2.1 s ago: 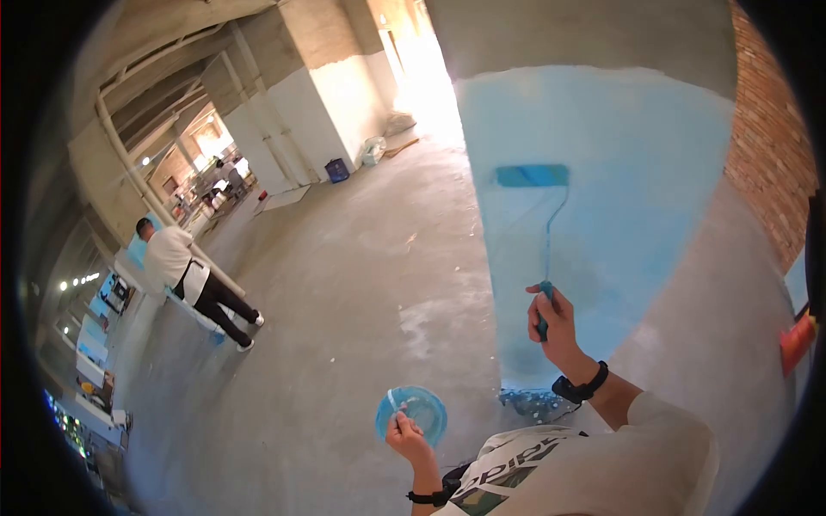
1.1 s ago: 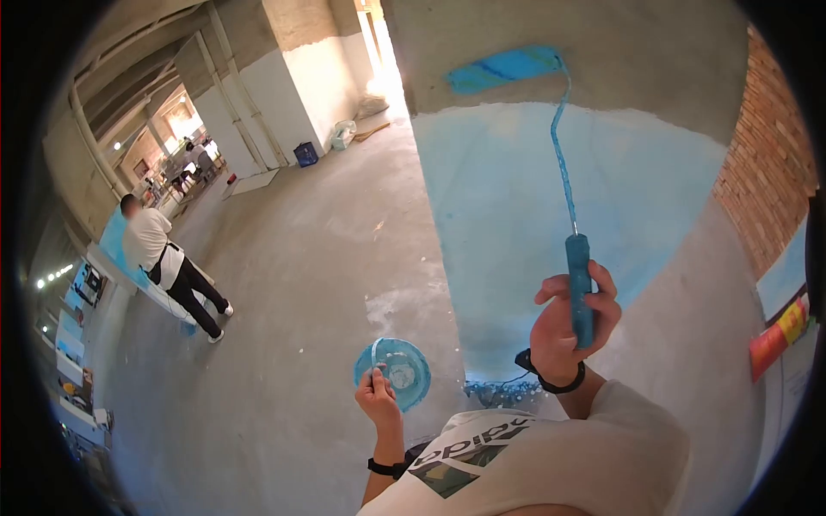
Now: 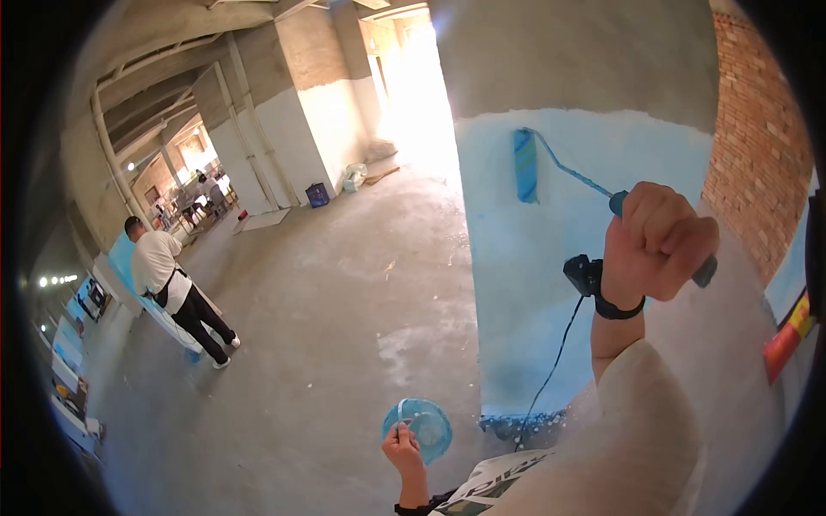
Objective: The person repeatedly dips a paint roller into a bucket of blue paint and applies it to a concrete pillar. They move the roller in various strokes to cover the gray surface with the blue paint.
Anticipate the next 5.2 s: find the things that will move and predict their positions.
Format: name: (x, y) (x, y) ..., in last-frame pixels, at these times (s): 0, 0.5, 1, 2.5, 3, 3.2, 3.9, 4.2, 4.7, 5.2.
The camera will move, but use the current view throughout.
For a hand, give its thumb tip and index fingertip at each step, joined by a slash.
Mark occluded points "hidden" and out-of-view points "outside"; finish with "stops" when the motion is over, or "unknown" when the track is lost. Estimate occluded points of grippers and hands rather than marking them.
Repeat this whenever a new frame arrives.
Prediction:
blue paint roller: (581, 178) (638, 194) (731, 206) (523, 203) (613, 222) (663, 224) (714, 236) (695, 260) (630, 286) (551, 325)
small blue paint bucket: (417, 431) (413, 438) (447, 411) (414, 431) (449, 421) (456, 408) (517, 381) (495, 394) (454, 425) (423, 440)
left hand: (403, 425)/(413, 424) (401, 431)/(410, 431) (423, 408)/(433, 408) (405, 435)/(415, 433) (434, 418)/(443, 417) (447, 408)/(455, 407) (496, 380)/(502, 383) (482, 391)/(489, 391) (441, 424)/(449, 422) (418, 442)/(424, 441)
right hand: (700, 249)/(662, 250) (686, 278)/(669, 252) (769, 274)/(750, 272) (597, 254)/(581, 260) (708, 297)/(672, 304) (744, 323)/(707, 314) (737, 279)/(722, 277) (731, 336)/(713, 333) (595, 374)/(622, 358) (552, 387)/(579, 380)

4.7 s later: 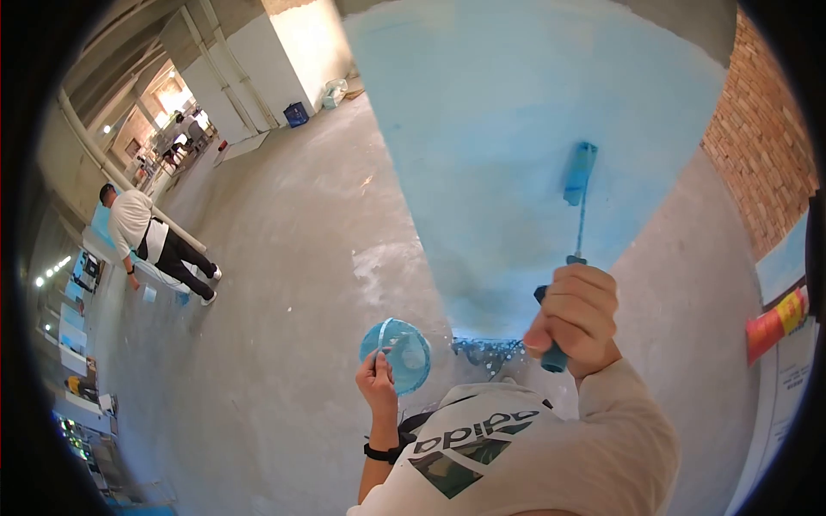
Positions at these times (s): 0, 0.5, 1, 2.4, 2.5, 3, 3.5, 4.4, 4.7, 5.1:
blue paint roller: (581, 227) (456, 265) (450, 344) (552, 361) (578, 348) (650, 196) (635, 176) (459, 171) (568, 186) (671, 212)
small blue paint bucket: (395, 356) (368, 369) (373, 375) (387, 383) (388, 377) (419, 343) (417, 337) (383, 365) (404, 351) (464, 326)
left hand: (381, 354)/(390, 352) (362, 371)/(370, 371) (371, 377)/(379, 373) (375, 385)/(383, 380) (375, 381)/(384, 378) (400, 341)/(409, 342) (401, 334)/(411, 335) (371, 363)/(380, 362) (391, 346)/(400, 346) (444, 316)/(452, 318)
right hand: (515, 338)/(559, 321) (453, 345)/(493, 341) outside/(556, 493) (627, 437)/(627, 406) (594, 354)/(603, 332) (714, 267)/(705, 262) (690, 260)/(693, 243) (526, 242)/(534, 216) (619, 271)/(633, 252) (698, 289)/(707, 276)

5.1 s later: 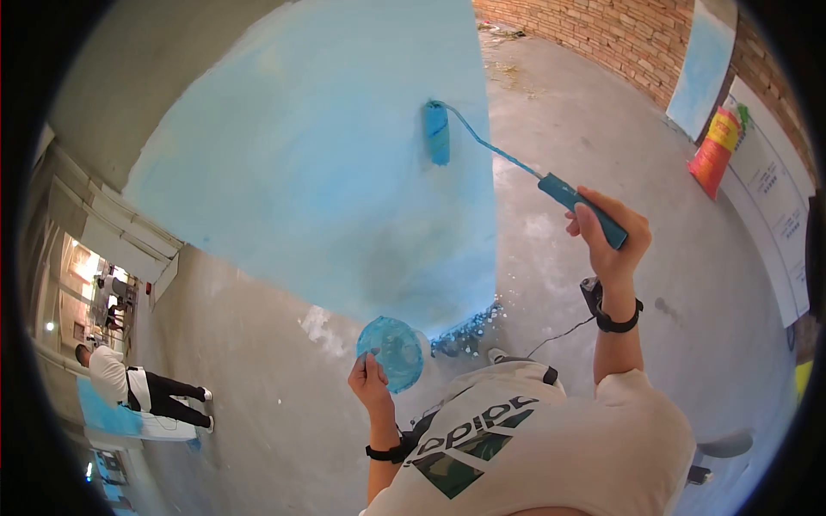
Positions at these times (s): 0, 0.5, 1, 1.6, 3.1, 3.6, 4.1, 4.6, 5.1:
blue paint roller: (501, 152) (533, 137) (525, 152) (379, 198) (521, 164) (486, 201) (469, 123) (477, 181) (472, 169)
small blue paint bucket: (392, 353) (400, 339) (398, 336) (348, 395) (369, 348) (382, 337) (358, 366) (353, 380) (357, 404)
left hand: (369, 355)/(379, 352) (381, 341)/(392, 338) (377, 339)/(387, 337) (340, 395)/(349, 391) (344, 345)/(354, 343) (350, 338)/(360, 336) (333, 368)/(343, 363) (328, 382)/(338, 378) (329, 408)/(338, 403)
right hand: (578, 210)/(581, 190) (614, 186)/(612, 164) (601, 203)/(596, 180) (475, 231)/(475, 207) (587, 210)/(589, 195) (507, 253)/(499, 256) (475, 189)/(462, 199) (486, 236)/(476, 242) (473, 228)/(461, 235)

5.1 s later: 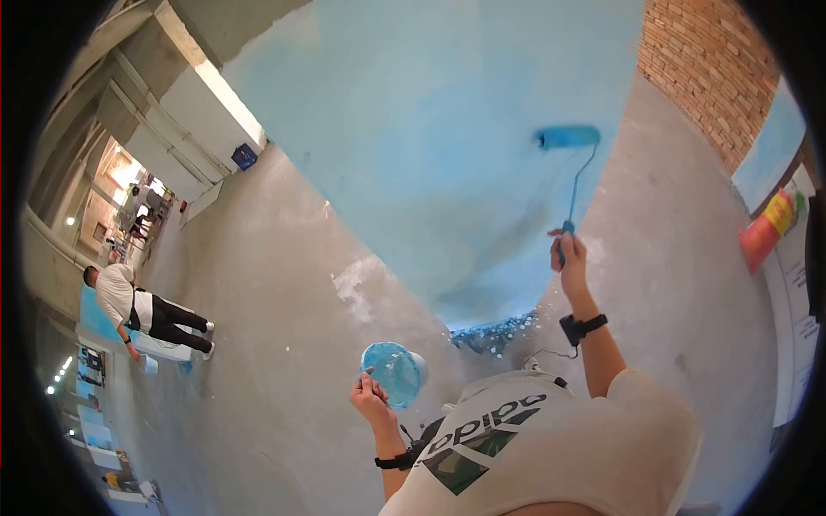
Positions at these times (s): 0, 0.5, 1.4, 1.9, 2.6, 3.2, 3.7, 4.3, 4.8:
blue paint roller: (577, 178) (578, 160) (545, 219) (517, 107) (499, 189) (563, 199) (627, 200) (612, 184) (583, 234)
small blue paint bucket: (392, 375) (386, 372) (379, 386) (391, 390) (389, 387) (413, 336) (452, 319) (479, 330) (462, 340)
left hand: (363, 374)/(373, 371) (361, 372)/(370, 368) (355, 385)/(364, 382) (368, 384)/(378, 382) (366, 382)/(375, 380) (395, 330)/(404, 330) (434, 305)/(443, 308) (457, 318)/(466, 320) (440, 331)/(449, 334)
right hand: (563, 233)/(549, 236) (564, 219)/(546, 229) (541, 264)/(533, 278) (535, 189)/(520, 187) (497, 245)/(491, 251) (579, 250)/(568, 251) (628, 257)/(619, 261) (619, 238)/(611, 247) (590, 279)/(587, 285)

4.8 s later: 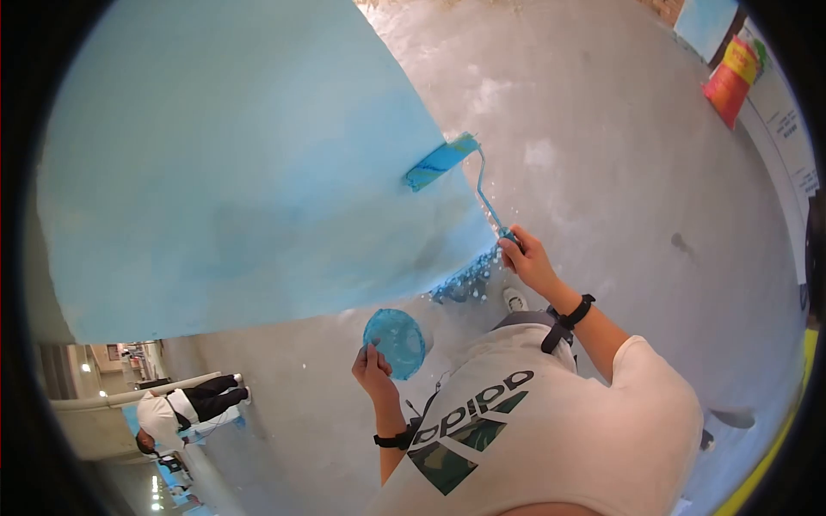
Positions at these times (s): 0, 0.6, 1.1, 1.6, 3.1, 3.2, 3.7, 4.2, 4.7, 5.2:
blue paint roller: (479, 190) (475, 197) (483, 197) (479, 142) (380, 248) (372, 261) (304, 327) (317, 308) (303, 287) (245, 258)
small blue paint bucket: (395, 343) (385, 341) (394, 343) (389, 343) (359, 387) (361, 389) (358, 394) (365, 411) (365, 404) (375, 400)
left hand: (370, 344)/(381, 342) (355, 343)/(366, 340) (368, 347)/(377, 344) (368, 346)/(377, 343) (342, 387)/(349, 383) (343, 389)/(349, 385) (340, 397)/(347, 394) (352, 410)/(358, 406) (354, 402)/(360, 399) (361, 399)/(367, 396)
right hand: (503, 240)/(504, 245) (495, 241)/(499, 258) (489, 239)/(500, 251) (477, 199)/(485, 210) (395, 281)/(387, 316) (390, 289)/(383, 326) (337, 347)/(345, 379) (336, 341)/(353, 353) (317, 313)/(339, 324) (276, 296)/(303, 304)

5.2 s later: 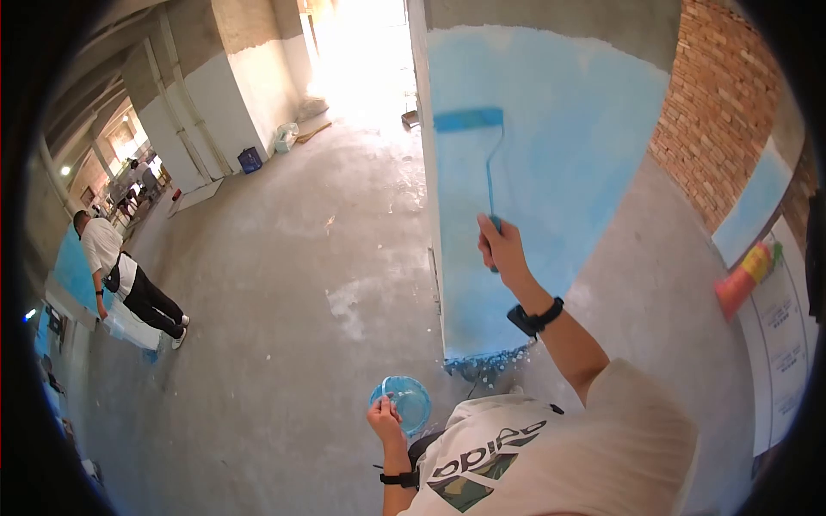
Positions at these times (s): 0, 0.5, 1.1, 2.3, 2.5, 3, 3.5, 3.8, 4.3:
blue paint roller: (489, 170) (522, 209) (519, 229) (509, 243) (493, 186) (510, 242) (533, 184) (536, 143) (519, 238)
small blue paint bucket: (400, 405) (405, 404) (423, 391) (428, 372) (433, 368) (430, 379) (416, 366) stops
left hand: (385, 396)/(393, 396) (397, 392)/(406, 393) (411, 381)/(421, 380) (415, 365)/(424, 366) (417, 358)/(425, 358) (413, 374)/(421, 370) (405, 376)/(413, 371) (407, 378)/(415, 372) (406, 371)/(414, 368)
right hand: (481, 214)/(487, 238) (529, 259)/(528, 278) (516, 270)/(518, 289) (515, 281)/(523, 296) (505, 236)/(514, 255) (510, 290)/(509, 300) (524, 237)/(517, 255) (526, 204)/(520, 223) (523, 283)/(526, 293)

